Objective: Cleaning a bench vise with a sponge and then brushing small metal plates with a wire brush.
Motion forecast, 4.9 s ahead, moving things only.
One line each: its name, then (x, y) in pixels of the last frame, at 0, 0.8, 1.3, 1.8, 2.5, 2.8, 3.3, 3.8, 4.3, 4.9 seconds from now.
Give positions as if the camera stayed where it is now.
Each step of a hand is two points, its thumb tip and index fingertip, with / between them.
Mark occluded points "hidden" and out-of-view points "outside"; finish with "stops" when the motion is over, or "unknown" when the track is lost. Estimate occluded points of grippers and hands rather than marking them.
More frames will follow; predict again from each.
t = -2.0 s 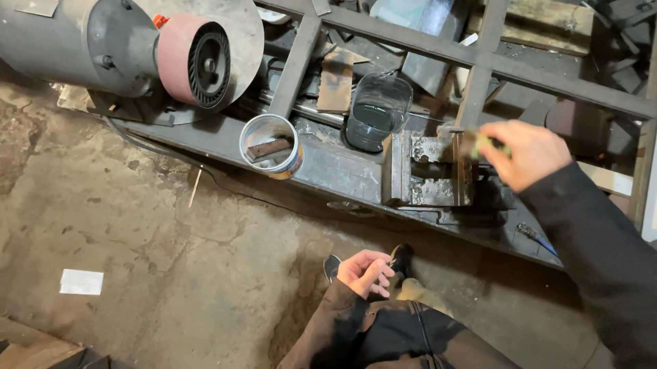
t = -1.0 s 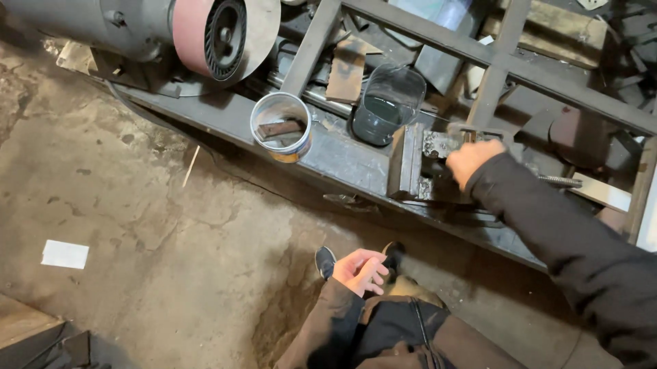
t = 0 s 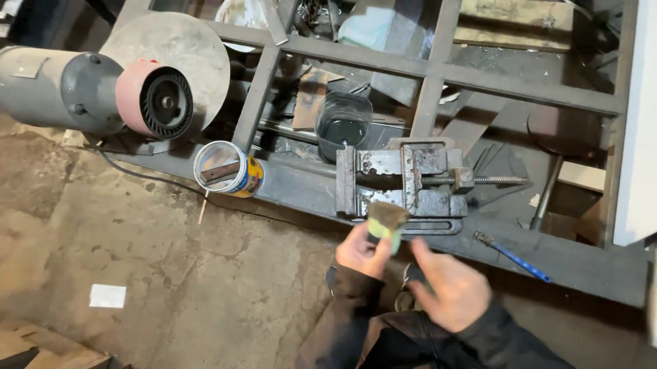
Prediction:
green and dark sponge brush: (385, 222) (403, 169) (411, 171) (422, 146) (423, 151) (423, 154) (423, 157) (418, 160) stops
metal bench vise: (404, 184) (388, 200) (392, 198) (393, 195) (391, 194) (390, 197) (390, 197) (390, 197) (389, 199) (382, 200)
left hand: (387, 244)/(381, 223) (392, 189)/(385, 160) (403, 189)/(397, 155) (404, 163)/(418, 136) (416, 148)/(424, 136) (429, 159)/(454, 121) (376, 174)/(377, 145) (339, 252)/(335, 235) (413, 212)/(389, 210) (408, 203)/(392, 199)
right hand: (423, 279)/(424, 241) (512, 177)/(493, 184) (579, 161)/(543, 147) (509, 190)/(509, 165) (504, 170)/(506, 146) (428, 178)/(433, 142) (433, 178)/(436, 143) (432, 167)/(435, 152) (431, 173)/(433, 154) (426, 172)/(427, 153)

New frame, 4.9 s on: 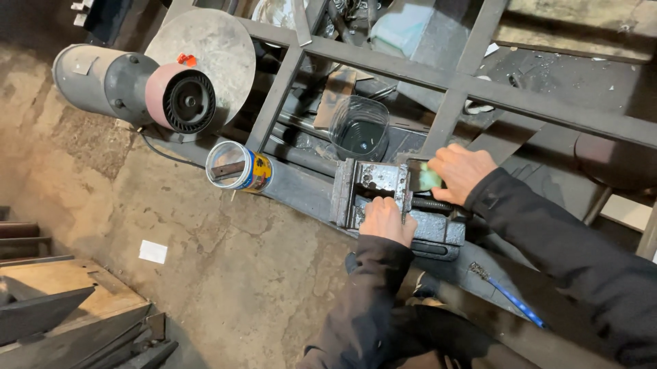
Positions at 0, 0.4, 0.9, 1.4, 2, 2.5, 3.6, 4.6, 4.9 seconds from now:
green and dark sponge brush: (425, 177) (419, 177) (430, 182) (415, 182) (414, 180) (441, 181) (379, 155) (379, 169) (381, 164)
metal bench vise: (400, 203) (400, 202) (403, 204) (400, 203) (400, 203) (403, 203) (394, 202) (365, 196) (384, 200)
left hand: (408, 220)/(393, 214) (408, 219)/(392, 214) (406, 218)/(389, 216) (406, 217)/(389, 216) (406, 219)/(391, 217) (407, 219)/(392, 217) (401, 215)/(392, 218) (390, 210)/(386, 221) (377, 196)/(362, 190)
right hand: (434, 190)/(438, 169) (428, 185)/(434, 176) (444, 185)/(449, 176) (418, 186)/(424, 170) (412, 182)/(416, 170) (446, 189)/(444, 180) (392, 158)/(383, 141) (392, 177)/(392, 163) (381, 191)/(376, 150)

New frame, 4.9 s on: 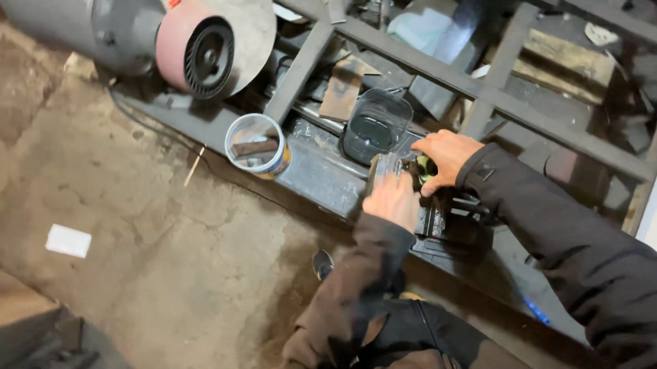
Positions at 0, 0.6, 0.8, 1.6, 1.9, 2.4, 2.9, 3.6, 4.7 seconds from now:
green and dark sponge brush: (425, 167) (443, 174) (446, 186) (429, 176) (431, 176) (436, 181) hidden hidden (420, 197)
metal bench vise: (429, 205) (448, 206) (445, 212) (445, 206) (440, 205) (441, 205) (443, 205) (442, 205) (438, 206)
left hand: (419, 200)/(405, 192) (427, 199)/(434, 153) (438, 203)/(448, 166) (415, 192)/(423, 165) (418, 190)/(428, 166) (426, 187)/(435, 170) (427, 182)/(428, 174) (430, 173)/(429, 167) (415, 208)/(412, 192)
right hand: (424, 195)/(417, 151) (443, 234)/(464, 169) (439, 251)/(455, 170) (449, 248)/(443, 165) stops

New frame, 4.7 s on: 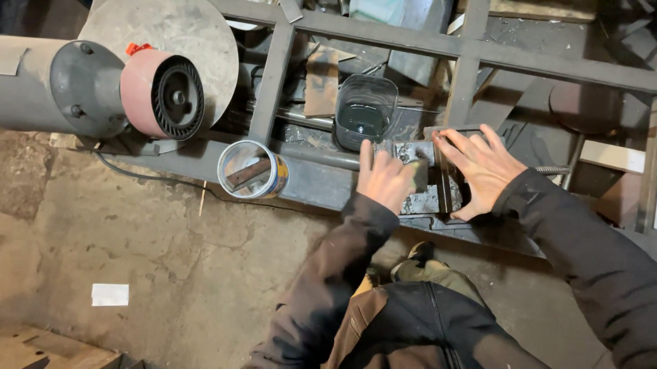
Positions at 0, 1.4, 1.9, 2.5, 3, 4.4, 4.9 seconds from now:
green and dark sponge brush: (416, 174) (408, 209) (393, 193) (404, 172) (390, 129) (407, 162) (348, 184)
metal bench vise: (436, 179) (443, 183) (440, 180) (440, 183) (457, 179) (446, 176) (435, 184)
left hand: (413, 187)/(406, 172) (417, 224)/(416, 225) (402, 212)/(393, 215) (422, 189)/(414, 195) (404, 145)/(410, 151) (421, 175)/(427, 175) (355, 211)/(337, 193)
right hand: (457, 216)/(435, 134) (458, 217)/(435, 130) (455, 217)/(432, 131) (456, 216)/(433, 131) (460, 215)/(438, 128) (455, 212)/(436, 129) (465, 206)/(476, 130)

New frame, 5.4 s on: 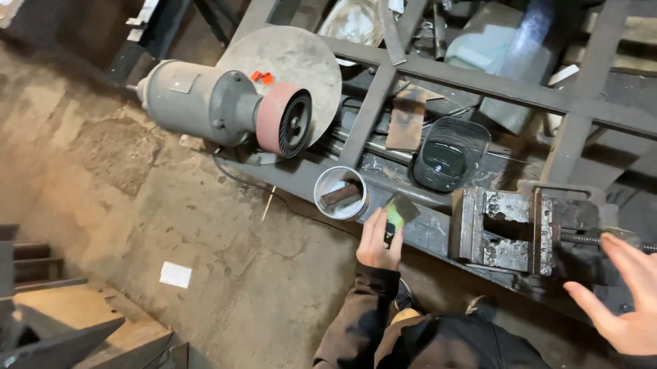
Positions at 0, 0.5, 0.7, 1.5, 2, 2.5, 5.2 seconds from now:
metal bench vise: (529, 233) (529, 233) (529, 233) (504, 233) (500, 232) (522, 238) (530, 232)
left hand: (400, 230)/(385, 212) (409, 231)/(405, 215) (411, 233)/(412, 217) (437, 283)/(428, 248) (430, 289)/(417, 257) (414, 290)/(401, 257) (331, 191)/(326, 187)
right hand: (574, 285)/(609, 240) (572, 283)/(571, 248) outside outside/(649, 241) outside outside (557, 286)/(537, 282)

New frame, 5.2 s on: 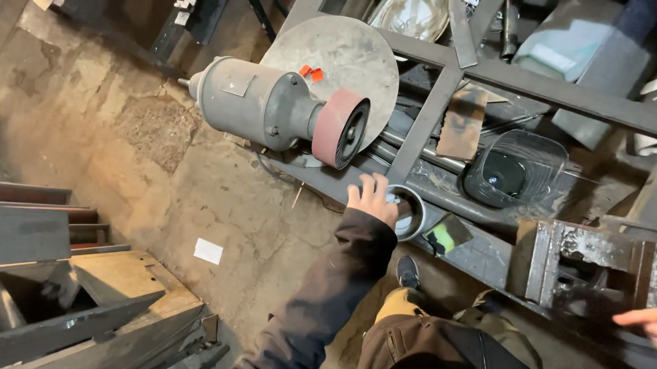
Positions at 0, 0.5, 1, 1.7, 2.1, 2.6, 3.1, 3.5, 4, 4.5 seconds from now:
metal bench vise: (595, 277) (595, 277) (595, 277) (595, 277) (595, 277) (595, 277) (595, 277) (595, 277) (599, 256) (603, 255)
small rusty metal plates: hidden hidden hidden (425, 211) (423, 210) (420, 208) (415, 206) (505, 329) (505, 307) (525, 303)
left hand: (388, 209)/(381, 203) (393, 202)/(386, 203) (400, 228)/(402, 206) (422, 226)/(424, 215) (432, 225)/(432, 215) (424, 217)/(423, 209) (415, 214)/(422, 202) (477, 302)/(492, 291) (494, 277)/(497, 269) (511, 287)/(508, 273)
right hand: (628, 325)/(601, 316) (541, 355)/(545, 356) outside/(513, 368) outside outside outside outside outside outside outside

